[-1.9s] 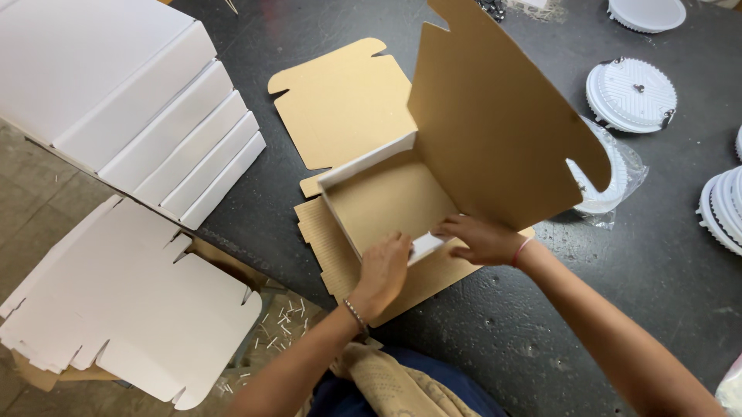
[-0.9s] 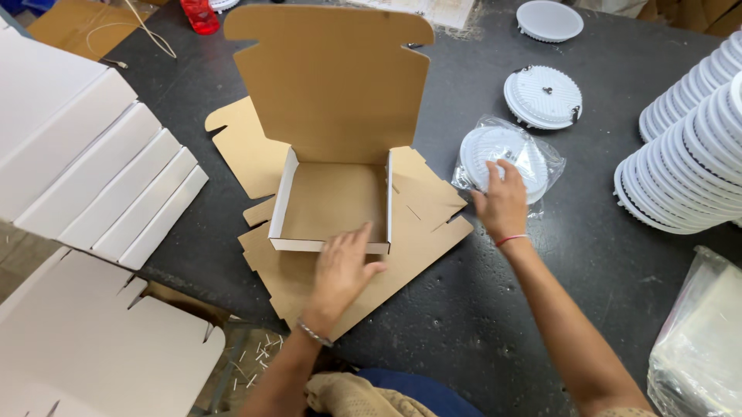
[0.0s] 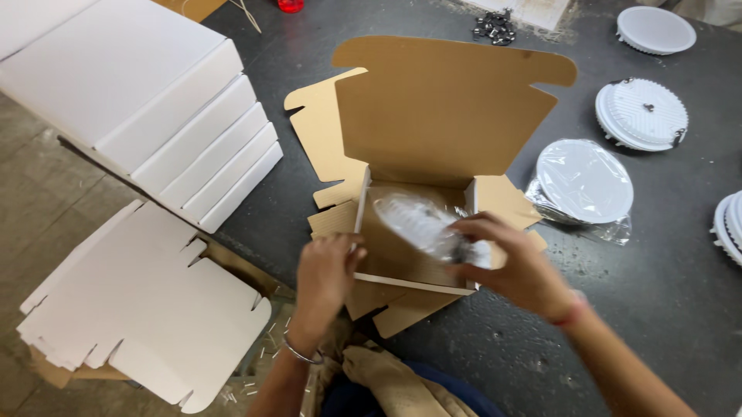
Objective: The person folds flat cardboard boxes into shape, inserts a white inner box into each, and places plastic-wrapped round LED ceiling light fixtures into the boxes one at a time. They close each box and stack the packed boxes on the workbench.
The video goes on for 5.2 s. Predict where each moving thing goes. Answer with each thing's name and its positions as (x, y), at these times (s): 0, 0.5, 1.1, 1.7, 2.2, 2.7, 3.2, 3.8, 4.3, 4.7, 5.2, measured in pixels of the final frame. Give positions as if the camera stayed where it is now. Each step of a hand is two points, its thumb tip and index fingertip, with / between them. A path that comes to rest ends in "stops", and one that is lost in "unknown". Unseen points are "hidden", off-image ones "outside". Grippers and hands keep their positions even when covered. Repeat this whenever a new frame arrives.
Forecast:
white and brown cardboard box: (423, 203) (419, 202) (425, 199) (417, 244) (419, 228) (433, 134) stops
left hand: (361, 252)/(359, 242) (338, 208)/(316, 182) (378, 132)/(367, 96) (363, 277)/(372, 240) (366, 278)/(367, 228) (385, 95)/(373, 86) (373, 65)/(369, 65) (382, 67)/(377, 60) (375, 129)/(373, 99) (369, 144)/(370, 98) (355, 141)/(373, 94)
right hand: (457, 279)/(453, 235) (449, 245)/(449, 229) (495, 155)/(510, 140) (478, 293)/(472, 252) (473, 294)/(478, 247) (508, 107)/(519, 96) (532, 88)/(531, 88) (524, 97)/(526, 80) (502, 140)/(508, 117) (493, 160)/(516, 159) (487, 203)/(499, 189)

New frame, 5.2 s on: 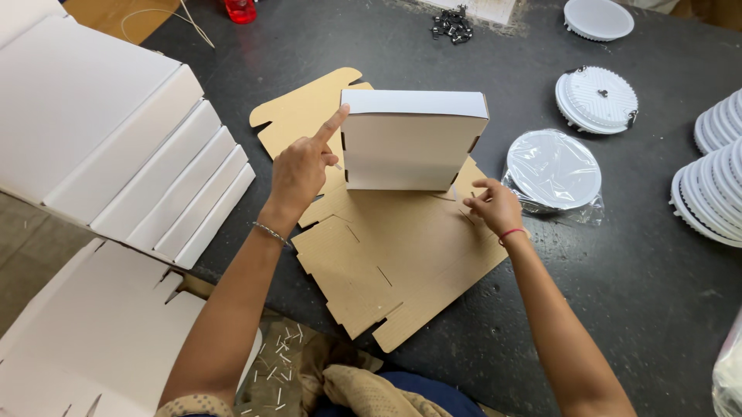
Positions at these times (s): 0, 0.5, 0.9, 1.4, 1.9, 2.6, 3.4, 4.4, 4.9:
white and brown cardboard box: (410, 139) (411, 140) (414, 211) (308, 151) (85, 89) stops
white and brown cardboard box: (388, 220) (388, 220) (388, 220) (388, 220) (388, 220) (388, 220) (384, 203) (399, 205) (397, 217)
left hand: (331, 155)/(345, 107) (333, 163)/(345, 108) (312, 277)/(341, 245) (278, 353)/(262, 319) (258, 358)/(245, 329) (272, 321)/(261, 295) (333, 301)/(318, 281) (318, 283)/(309, 274) (313, 294)/(303, 279)
right hand: (466, 200)/(476, 184) (407, 275)/(398, 267) (489, 193)/(451, 203) (398, 179)/(372, 166) (194, 137)/(246, 68) (251, 129)/(251, 118) (360, 264)/(352, 233) (514, 268)/(522, 252) (483, 284)/(480, 269)

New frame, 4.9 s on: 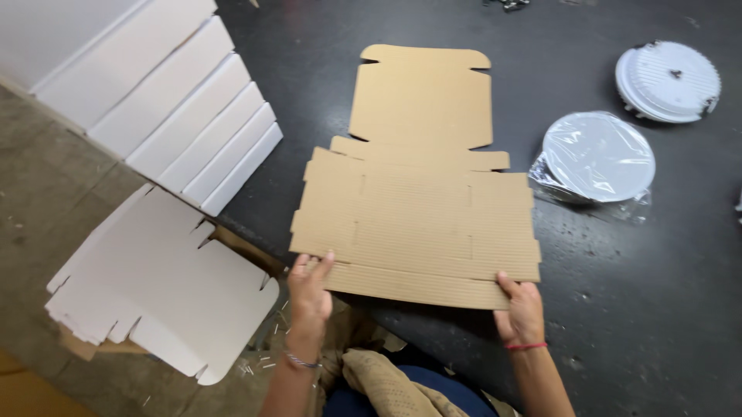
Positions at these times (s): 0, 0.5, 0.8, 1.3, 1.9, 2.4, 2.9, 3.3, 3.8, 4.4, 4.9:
white and brown cardboard box: (417, 191) (427, 172) (427, 179) (429, 191) (429, 187) (428, 192) (427, 189) (427, 190) (427, 192) (432, 188) (426, 222)
left hand: (327, 257)/(319, 242) (415, 274)/(406, 238) (379, 202)/(395, 203) (388, 157)/(377, 149) (402, 175)/(401, 166) (380, 137)/(383, 161) (282, 247)/(306, 252) (389, 314)/(384, 283) (384, 274)/(379, 257) (345, 156)/(362, 151) (348, 187)/(371, 185)
right hand: (500, 271)/(499, 256) (404, 267)/(439, 234) (487, 214)/(462, 218) (480, 177)/(484, 168) (458, 191)/(471, 176) (502, 151)/(487, 178) (584, 272)/(538, 278) (445, 332)/(445, 321) (427, 326)/(427, 302) (450, 295)/(442, 291) (508, 283)/(509, 264)

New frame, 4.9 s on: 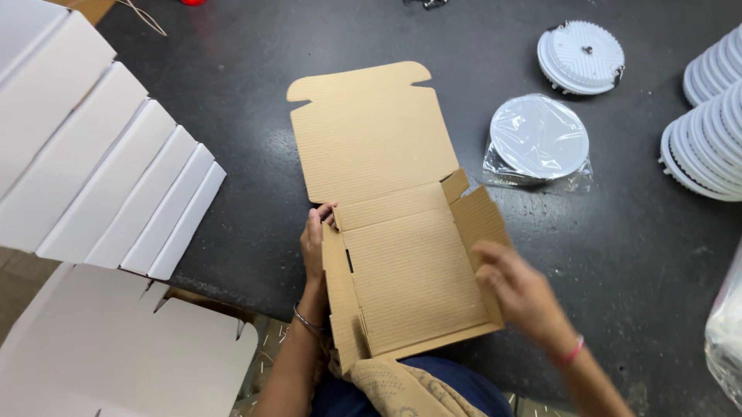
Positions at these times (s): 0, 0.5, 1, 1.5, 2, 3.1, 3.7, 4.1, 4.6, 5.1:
white and brown cardboard box: (397, 232) (402, 232) (411, 235) (409, 203) (408, 206) (382, 191) (376, 196) (379, 177) (382, 150) (381, 177)
left hand: (310, 213)/(333, 205) (312, 209)/(341, 207) (318, 225)/(335, 210) (344, 216)/(331, 201) (344, 210)/(333, 200) (349, 276)/(337, 269) (402, 266)/(378, 260) (341, 228)/(335, 215) (413, 229)/(393, 203) (358, 255)/(358, 251)
right hand: (489, 276)/(485, 257) (485, 175)/(474, 174) (458, 339)/(444, 324) (409, 312)/(377, 292) (403, 313)/(370, 279) (413, 278)/(398, 257) (398, 268)/(414, 258) (381, 287)/(388, 265) (481, 227)/(467, 212) (449, 244)/(430, 230)

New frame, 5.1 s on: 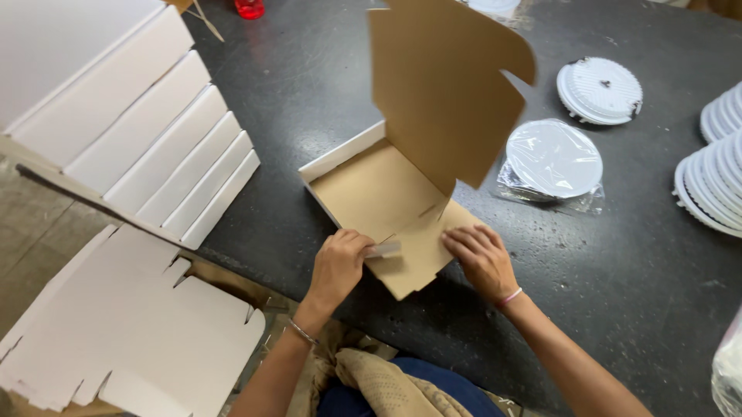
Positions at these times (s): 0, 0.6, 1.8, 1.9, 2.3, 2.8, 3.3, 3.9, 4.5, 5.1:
white and brown cardboard box: (400, 180) (415, 186) (415, 174) (414, 172) (413, 175) (411, 172) (362, 196) (364, 195) (425, 192) (422, 180)
plastic-wrapped round LED light: (553, 160) (553, 160) (553, 160) (553, 160) (553, 160) (553, 160) (553, 160) (559, 157) (515, 198) (426, 209)
left hand: (371, 248)/(371, 245) (405, 276)/(373, 236) (384, 230)/(373, 201) (384, 226)/(373, 187) (394, 239)/(389, 234) (412, 233)/(387, 236) (437, 253)/(418, 238) (392, 272)/(401, 266) (430, 273)/(434, 264) (356, 267)/(354, 257)
right hand: (458, 250)/(441, 234) (454, 248)/(436, 230) (445, 223)/(423, 203) (442, 222)/(419, 194) (419, 242)/(425, 221) (407, 238)/(426, 226) (433, 230)/(437, 210) (538, 162)/(542, 154) (569, 212)/(566, 213) (488, 211)/(498, 213)

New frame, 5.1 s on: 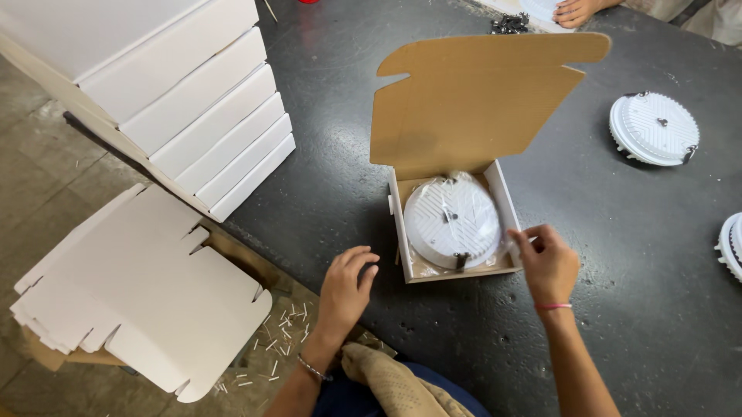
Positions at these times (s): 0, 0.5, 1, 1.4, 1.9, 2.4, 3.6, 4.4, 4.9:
white and brown cardboard box: (452, 191) (452, 187) (464, 197) (479, 187) (473, 191) (477, 188) (457, 221) (461, 222) (447, 268)
plastic-wrapped round LED light: (452, 221) (456, 220) (463, 223) (477, 214) (473, 218) (475, 215) (453, 255) (453, 255) hidden
left hand: (374, 268)/(374, 257) (379, 212)/(376, 201) (393, 195)/(400, 198) (390, 201)/(396, 206) (404, 183)/(407, 191) (408, 231)/(407, 236) (351, 198)/(316, 154) (419, 187)/(417, 150) (401, 292)/(406, 268)
right hand: (516, 233)/(525, 237) (509, 210)/(518, 222) (520, 214)/(527, 226) (530, 212)/(534, 223) (527, 213)/(531, 225) (530, 213)/(535, 227) (542, 194)/(568, 178) (543, 206)/(552, 178) (509, 325)/(503, 277)

